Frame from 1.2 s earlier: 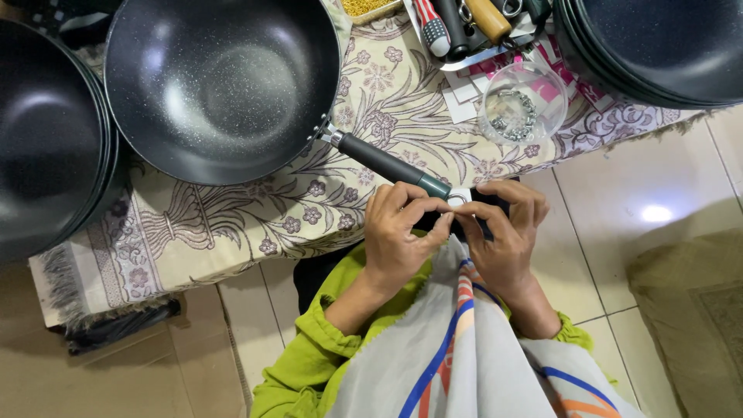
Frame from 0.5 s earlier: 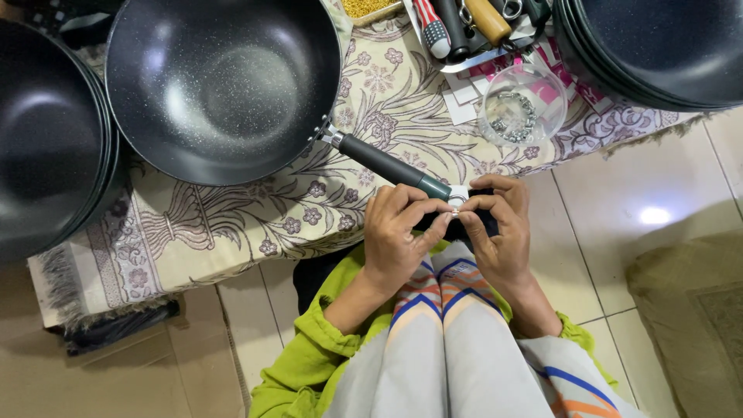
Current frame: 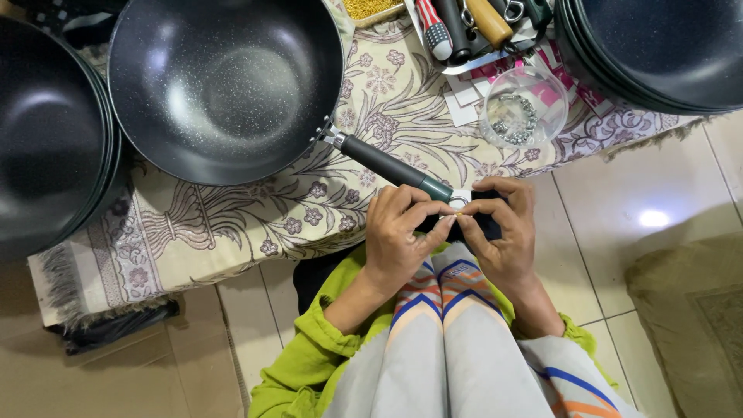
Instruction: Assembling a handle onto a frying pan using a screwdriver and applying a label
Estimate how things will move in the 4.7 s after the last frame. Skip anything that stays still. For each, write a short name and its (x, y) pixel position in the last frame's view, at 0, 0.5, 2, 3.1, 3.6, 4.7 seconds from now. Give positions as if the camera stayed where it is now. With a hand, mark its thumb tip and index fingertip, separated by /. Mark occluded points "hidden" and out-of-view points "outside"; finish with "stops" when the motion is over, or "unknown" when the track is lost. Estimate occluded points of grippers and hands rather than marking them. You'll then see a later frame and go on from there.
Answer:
right hand: (460, 214)/(464, 211) (461, 213)/(463, 209) (462, 216)/(460, 214) (463, 209)/(463, 206) (459, 214)/(459, 209) (453, 228)/(454, 220)

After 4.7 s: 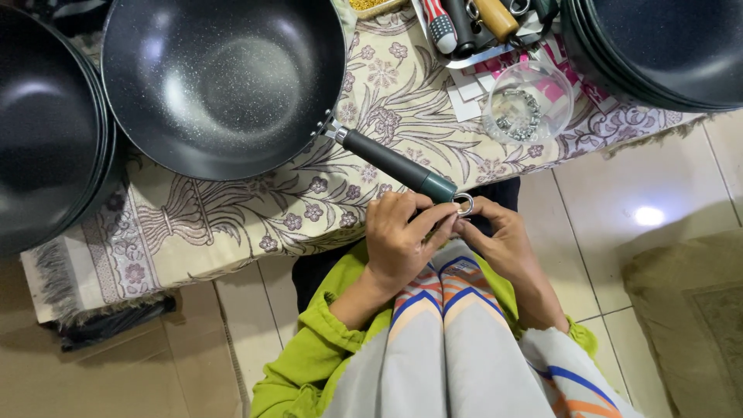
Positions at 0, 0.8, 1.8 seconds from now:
small white and pink label tag: hidden (457, 224) (462, 204)
left hand: (455, 213)/(452, 208) (449, 214)/(441, 221) (429, 196)/(432, 210)
right hand: (452, 225)/(453, 217) (454, 230)/(459, 224) (472, 210)/(469, 195)

